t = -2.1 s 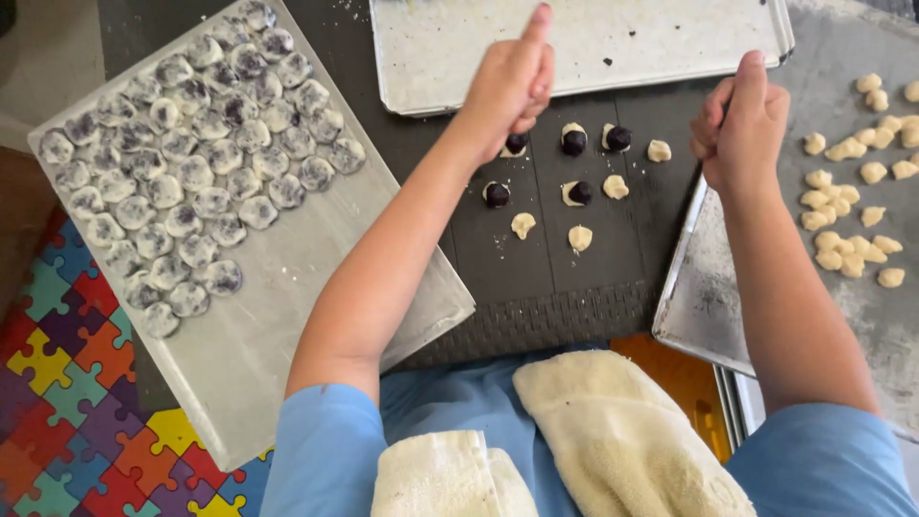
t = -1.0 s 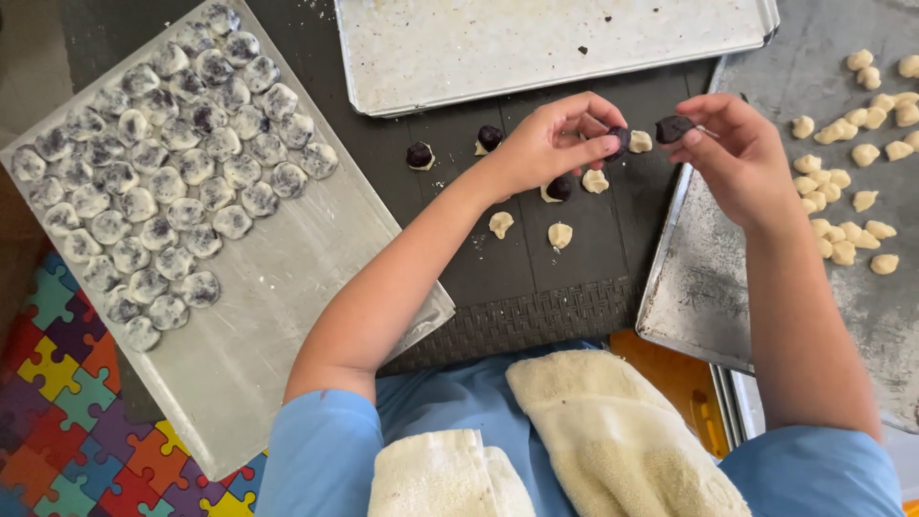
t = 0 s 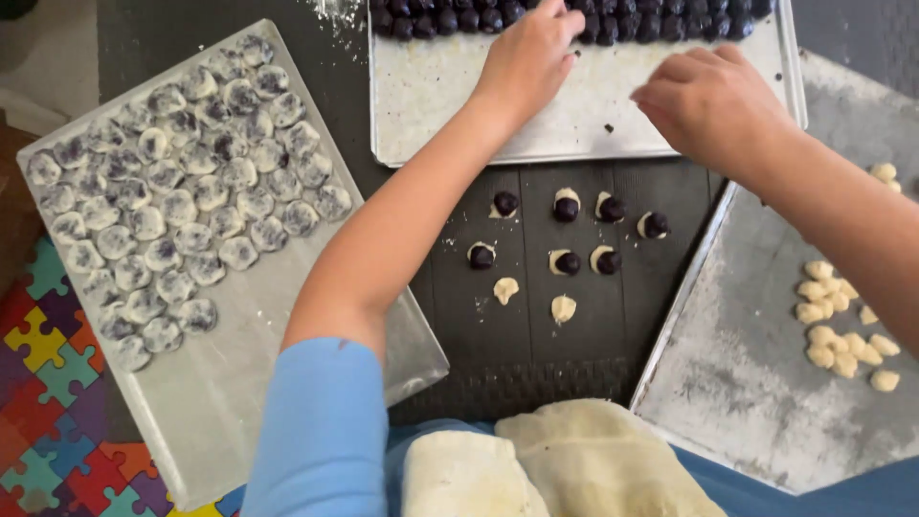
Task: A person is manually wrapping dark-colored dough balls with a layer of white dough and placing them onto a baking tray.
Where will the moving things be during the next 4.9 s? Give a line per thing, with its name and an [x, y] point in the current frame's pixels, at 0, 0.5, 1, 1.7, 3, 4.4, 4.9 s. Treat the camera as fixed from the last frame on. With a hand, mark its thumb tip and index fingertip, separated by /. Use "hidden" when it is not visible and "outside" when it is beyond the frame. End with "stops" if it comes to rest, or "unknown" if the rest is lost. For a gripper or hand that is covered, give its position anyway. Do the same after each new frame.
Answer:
dark purple dough ball: hidden hidden [569, 107] [548, 316] hidden [549, 314] [536, 335]
small white dough piece: [563, 309] [563, 309] [563, 309] [563, 309] hidden [557, 297] [546, 316]
right hand: [638, 100]/[644, 100] [594, 35]/[595, 21] [588, 150]/[590, 132] [550, 316]/[556, 315] [652, 375]/[654, 369] [608, 341]/[599, 324] [540, 354]/[550, 335]

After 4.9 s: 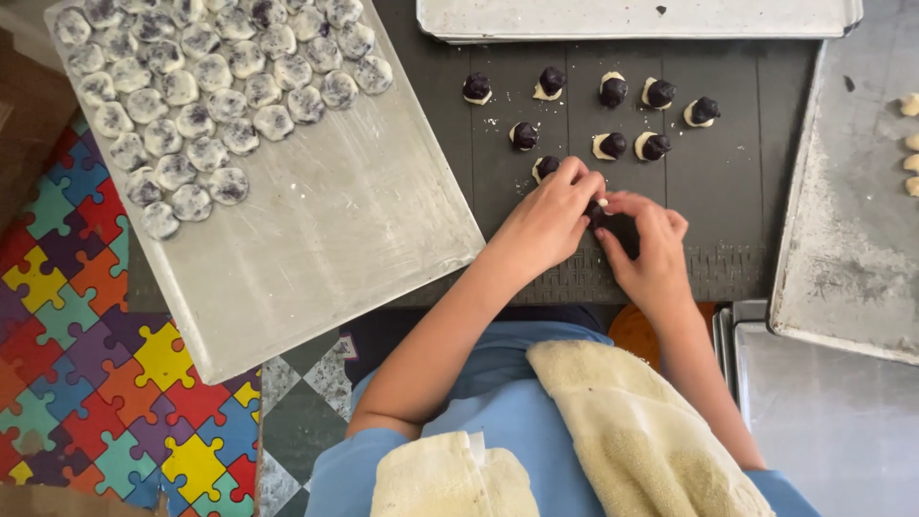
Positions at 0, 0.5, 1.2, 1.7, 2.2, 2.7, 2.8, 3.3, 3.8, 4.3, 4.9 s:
dark purple dough ball: [596, 211] [634, 220] [633, 215] [619, 221] [626, 207] [627, 213] [623, 210] [631, 217] [629, 219] [632, 215] [635, 210]
small white dough piece: [602, 203] [641, 213] [635, 208] [620, 215] [627, 203] [627, 215] [622, 211] [631, 217] [629, 219] [632, 215] [635, 210]
left hand: [585, 221]/[594, 199] [629, 226]/[638, 201] [625, 220]/[642, 196] [621, 229]/[622, 208] [625, 209]/[624, 201] [621, 200]/[626, 195] [613, 201]/[617, 179] [622, 215]/[628, 203] [624, 208]/[633, 198] [636, 224]/[630, 205] [621, 209]/[627, 193]
right hand: [598, 234]/[613, 208] [626, 237]/[642, 201] [634, 225]/[642, 198] [635, 213]/[636, 208] [629, 220]/[634, 212] [628, 226]/[634, 199] [632, 222]/[638, 200] [634, 224]/[642, 190] [641, 205]/[641, 196] [633, 210]/[670, 235] [699, 147]/[696, 154]

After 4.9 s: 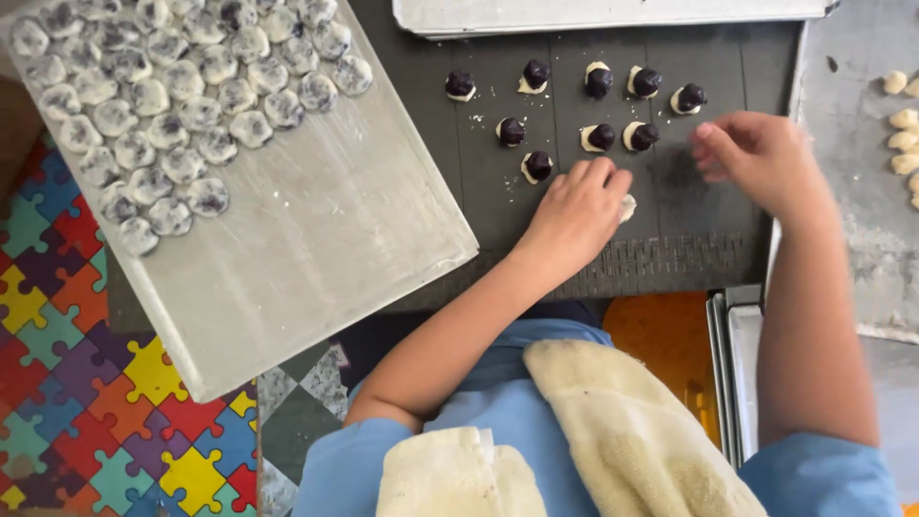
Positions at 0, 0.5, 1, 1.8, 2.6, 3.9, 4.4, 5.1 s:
dark purple dough ball: [626, 208] [487, 63] [450, 120] stops
dark purple dough ball: [643, 136] [647, 150] [622, 199] [619, 223] [615, 216] hidden [617, 210] [554, 95]
dark purple ball on white dough: [599, 138] [599, 138] [599, 138] [599, 138] [599, 138] [599, 138] [599, 138] [628, 177]
small white dough piece: [626, 208] [487, 63] [450, 120] stops
small white dough piece: [632, 135] [635, 146] [623, 187] [617, 232] [615, 218] hidden [616, 210] [554, 95]
left hand: [613, 209]/[618, 193] [489, 109]/[490, 85] [608, 217]/[617, 176] [612, 219]/[621, 209] [609, 217]/[608, 202] [632, 229]/[634, 192] [630, 210]/[631, 190] [624, 175]/[626, 143]
right hand: [689, 144]/[685, 151] [655, 159]/[642, 117] [628, 219]/[634, 179] [626, 216]/[621, 213] [617, 232]/[621, 214] [625, 213]/[664, 225] [636, 178]/[663, 193] [625, 195]/[642, 160]

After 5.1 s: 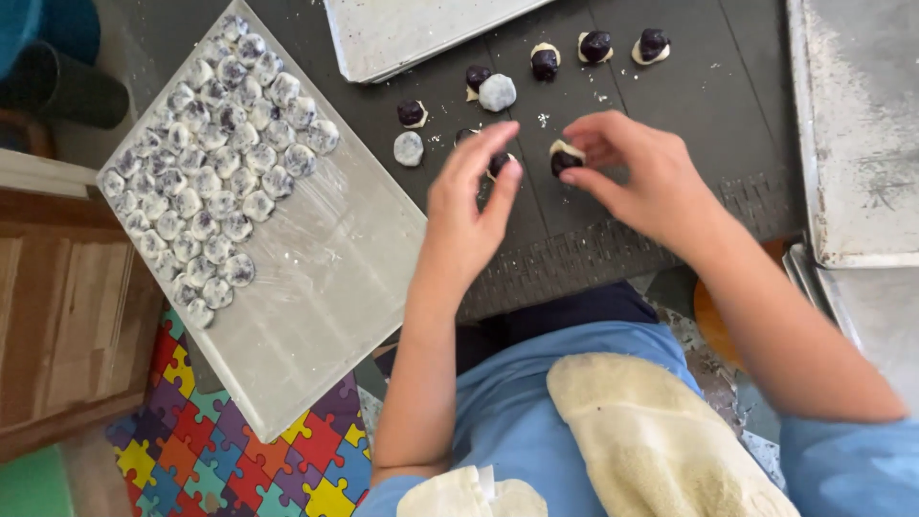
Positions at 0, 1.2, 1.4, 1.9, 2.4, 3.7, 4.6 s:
dark purple dough ball: [501, 165] [501, 165] [501, 165] [501, 165] [501, 165] [504, 165] [502, 186]
dark purple ball on white dough: [566, 159] [589, 190] [582, 186] [585, 178] [588, 178] [580, 187] [560, 132]
left hand: [523, 167]/[525, 133] [582, 188]/[577, 184] [575, 187]/[573, 162] [574, 188]/[572, 153] [574, 179]/[568, 163] [493, 169]/[489, 150] [483, 209]/[486, 194]
right hand: [567, 179]/[570, 138] [597, 202]/[588, 169] [593, 191]/[589, 179] [597, 186]/[593, 152] [591, 175]/[586, 171] [575, 182]/[543, 153] [528, 237]/[515, 193]

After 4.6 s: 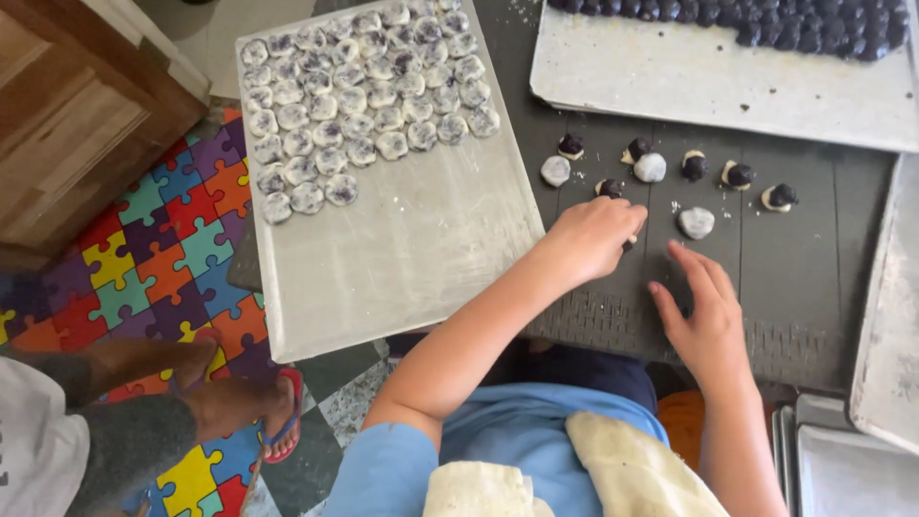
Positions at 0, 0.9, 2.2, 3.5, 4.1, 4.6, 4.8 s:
dark purple dough ball: [783, 197] [783, 197] [783, 197] [783, 197] [783, 197] [774, 203] [771, 212]
dark purple dough ball: [629, 238] [672, 284] [674, 266] hidden [686, 271] [602, 201] [602, 201]
small white dough piece: [632, 238] [671, 276] [675, 269] hidden [687, 271] [602, 201] [602, 201]
left hand: [616, 247]/[628, 237] [674, 294]/[679, 273] [673, 260]/[684, 250] [681, 276]/[689, 248] [697, 270]/[693, 257] [762, 436]/[762, 420] unknown
right hand: [658, 288]/[672, 247] [688, 292]/[691, 267] [685, 284]/[690, 263] [674, 267]/[712, 288] [823, 188]/[819, 198] [767, 211]/[791, 194] [765, 217]/[778, 198]

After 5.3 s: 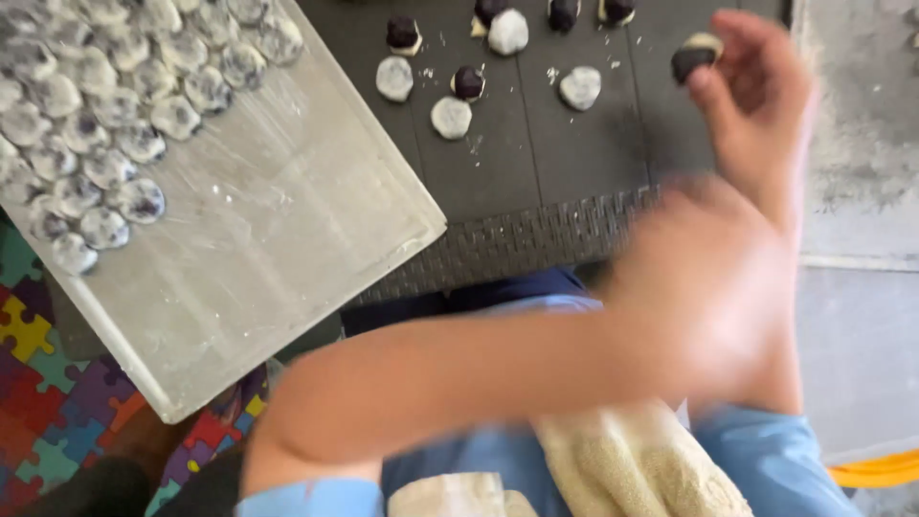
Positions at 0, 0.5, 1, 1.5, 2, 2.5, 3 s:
dark purple dough ball: [694, 60] [618, 131] [583, 169] [573, 169] [574, 165] [581, 166] [572, 172]
small white dough piece: [704, 43] [619, 124] [586, 161] [578, 178] [574, 165] [581, 166] [572, 172]
left hand: [707, 233]/[710, 192] [613, 142]/[616, 109] [586, 164]/[583, 152] [566, 166]/[565, 152] [571, 170]/[571, 148] [573, 175]/[580, 158] [561, 164]/[573, 150]
right hand: [693, 70]/[714, 34] [626, 140]/[634, 112] [594, 159]/[587, 141] [581, 184]/[581, 156] [582, 184]/[584, 159] [584, 170]/[584, 151] [583, 163]/[580, 147]

